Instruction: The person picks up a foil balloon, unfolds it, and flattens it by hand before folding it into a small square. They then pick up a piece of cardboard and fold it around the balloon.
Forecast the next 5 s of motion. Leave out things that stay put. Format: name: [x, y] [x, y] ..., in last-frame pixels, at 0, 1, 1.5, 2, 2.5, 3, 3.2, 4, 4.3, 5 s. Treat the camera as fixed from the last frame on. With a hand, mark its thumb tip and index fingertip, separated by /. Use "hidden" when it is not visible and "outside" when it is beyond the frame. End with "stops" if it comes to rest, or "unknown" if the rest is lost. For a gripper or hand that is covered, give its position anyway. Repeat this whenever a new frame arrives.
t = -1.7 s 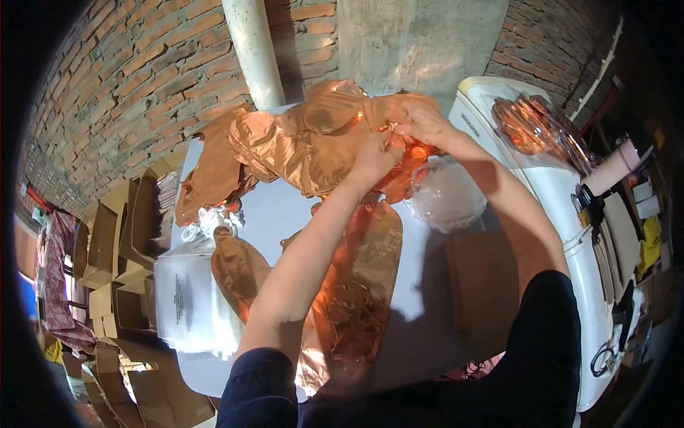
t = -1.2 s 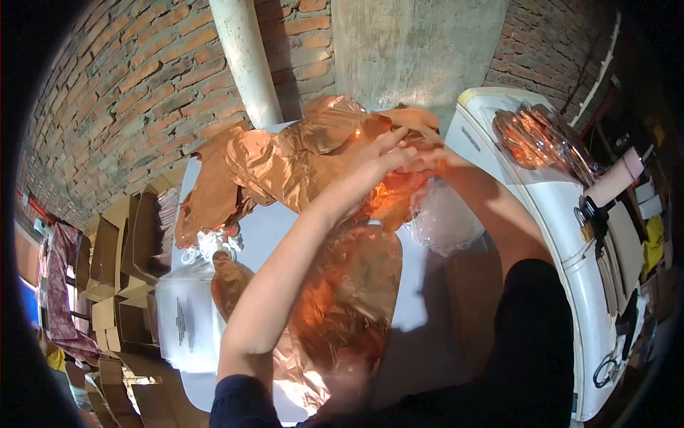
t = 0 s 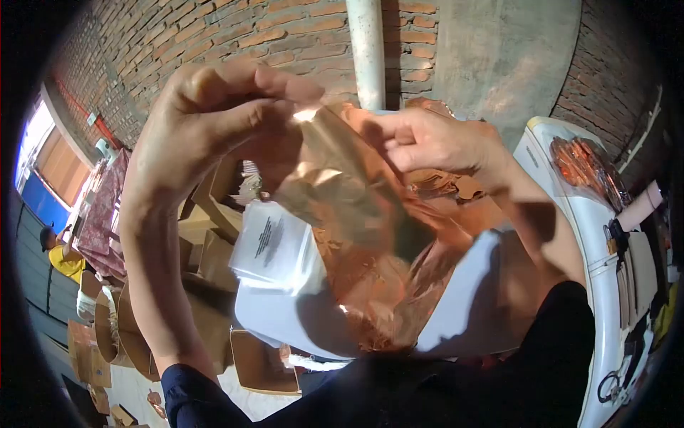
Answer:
copper foil balloon: [358, 203] [251, 240] [269, 285] [271, 317] [402, 288] [404, 287] [401, 286] [393, 288] stops
left hand: [279, 103]/[300, 88] [144, 125]/[164, 84] [109, 137]/[117, 112] [148, 160]/[152, 144] [345, 336]/[345, 333] [367, 357]/[366, 360] [372, 358]/[372, 364] [358, 356]/[351, 354] [360, 354]/[353, 352] [361, 353]/[356, 350]
right hand: [384, 167]/[364, 167] [260, 251]/[254, 214] [358, 251]/[351, 238] [349, 319]/[338, 293] [430, 198]/[431, 198] [417, 203]/[426, 202] [413, 202]/[424, 203] [401, 208]/[409, 211] [398, 208]/[408, 210] [400, 207]/[409, 206]

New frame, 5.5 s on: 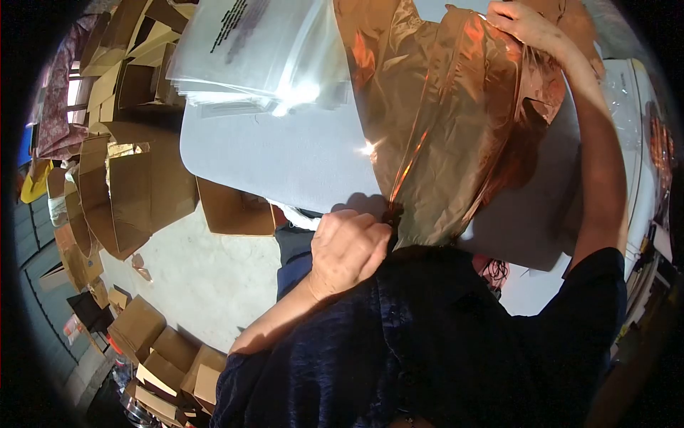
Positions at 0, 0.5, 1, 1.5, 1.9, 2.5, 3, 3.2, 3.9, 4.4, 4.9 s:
copper foil balloon: [462, 131] [469, 123] [463, 114] [463, 120] [466, 134] [463, 139] [457, 136] [455, 136] [456, 136] [460, 125] [459, 126]
left hand: [384, 232]/[383, 227] [390, 225]/[400, 216] [389, 222]/[395, 218] [386, 224]/[397, 220] [391, 229]/[399, 219] [391, 233]/[404, 220] [390, 231]/[402, 218] [389, 230]/[402, 219] [413, 205]/[434, 178] [494, 73]/[492, 37] [486, 74]/[493, 37]
right hand: [492, 19]/[497, 23] [488, 18]/[500, 29] [484, 6]/[492, 18] [473, 11]/[479, 3] [508, 36]/[514, 19] [511, 117]/[520, 105] [501, 113]/[516, 95] [449, 138]/[469, 89] [422, 147]/[438, 94] [421, 144]/[434, 94] [414, 174]/[435, 120]

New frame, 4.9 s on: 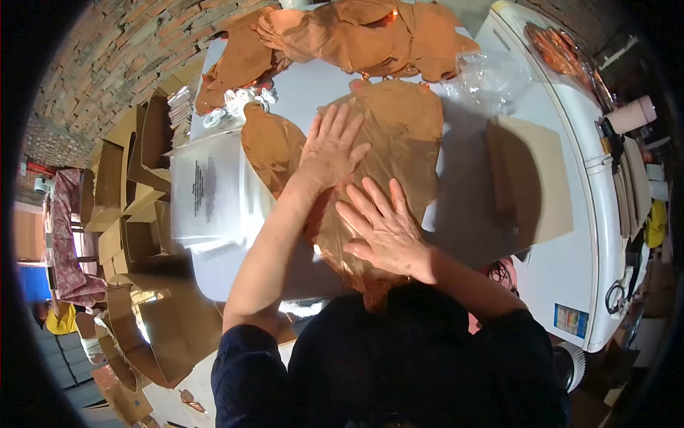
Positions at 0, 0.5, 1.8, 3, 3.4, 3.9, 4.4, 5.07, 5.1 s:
copper foil balloon: [369, 195] [363, 200] [342, 216] stops
large lobed copper foil balloon: [379, 166] [379, 166] [379, 166] [337, 181] [340, 183] [347, 181] [362, 174] stops
left hand: [366, 147]/[358, 114] [366, 146]/[359, 113] [354, 144]/[341, 108] [256, 128]/[256, 138] [254, 123]/[261, 131] [260, 117]/[269, 126] [308, 137]/[306, 127] [341, 166]/[322, 139] [342, 166]/[322, 138]
right hand: [348, 246]/[341, 204] [374, 283]/[361, 249] [344, 129]/[353, 99] [342, 137]/[349, 100] [345, 208]/[341, 168] unknown

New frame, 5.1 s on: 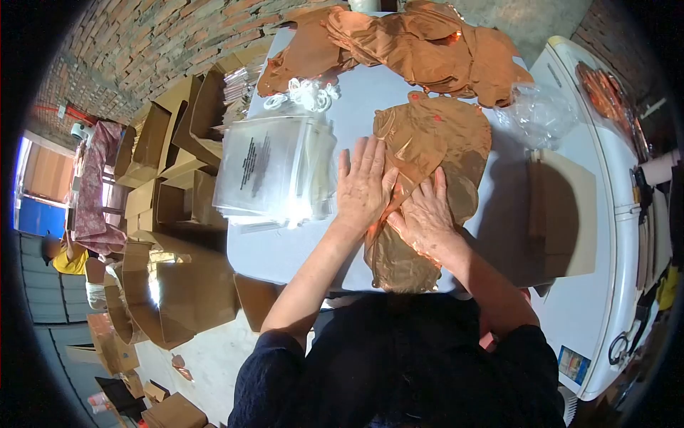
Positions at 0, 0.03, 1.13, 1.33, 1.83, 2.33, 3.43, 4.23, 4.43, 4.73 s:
large lobed copper foil balloon: [417, 177] [417, 177] [422, 177] [420, 177] [422, 185] stops
left hand: [393, 170]/[379, 141] [394, 170]/[380, 141] [404, 176]/[383, 142] [404, 177]/[383, 143] [396, 191]/[381, 159] unknown
right hand: [387, 212]/[397, 177] [386, 212]/[397, 177] [441, 135]/[452, 105] [411, 145]/[409, 117] [397, 176]/[389, 150] [402, 167]/[390, 140] [411, 159]/[404, 121] [391, 273]/[389, 235] [389, 280]/[386, 240] [388, 280]/[387, 241]

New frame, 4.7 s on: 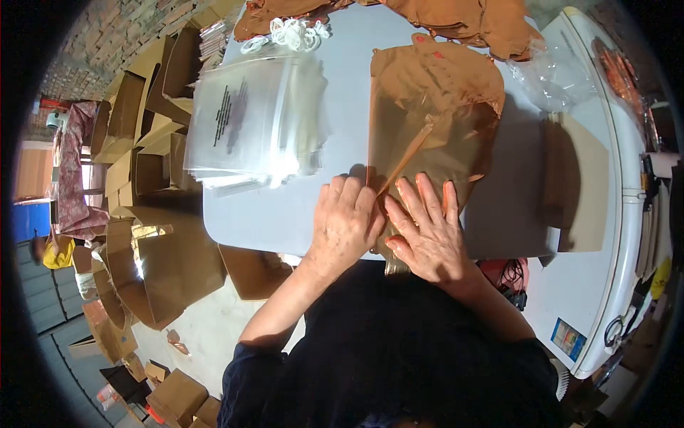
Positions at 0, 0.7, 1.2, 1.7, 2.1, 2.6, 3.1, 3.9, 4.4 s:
left hand: [374, 211]/[370, 195] [382, 206]/[381, 190] [383, 207]/[381, 192] [387, 179]/[391, 154] [417, 166]/[396, 108] unknown
right hand: [390, 245]/[390, 200] [393, 245]/[394, 202] [387, 124]/[374, 107] [390, 121]/[372, 96] [393, 125]/[375, 96] [436, 76]/[442, 47] [438, 135]/[441, 102] [431, 134]/[430, 102] [481, 91]/[508, 84]

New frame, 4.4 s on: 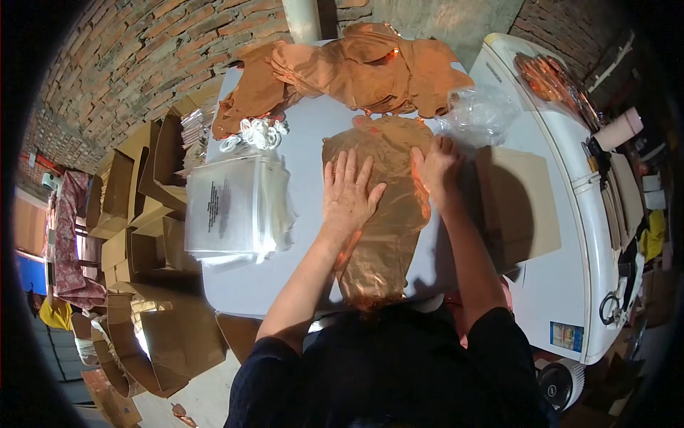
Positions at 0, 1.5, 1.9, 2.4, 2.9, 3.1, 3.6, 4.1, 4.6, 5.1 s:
copper foil balloon: [378, 225] [369, 226] stops
large lobed copper foil balloon: [378, 198] [364, 200] stops
left hand: [383, 185]/[368, 155] [362, 197]/[355, 169] [364, 202]/[353, 170] [362, 204]/[350, 177] [361, 198]/[352, 179] [364, 198]/[352, 173] [365, 198]/[350, 177] [353, 164]/[334, 132] [373, 187]/[356, 154] [372, 189]/[355, 156]
right hand: [414, 152]/[436, 138] [389, 157]/[386, 135] [380, 155]/[383, 131] [371, 160]/[376, 134] [367, 165]/[370, 138] [366, 166]/[369, 139] [367, 167]/[363, 144] [367, 170]/[363, 145] [368, 169]/[364, 144] [369, 142]/[370, 118]

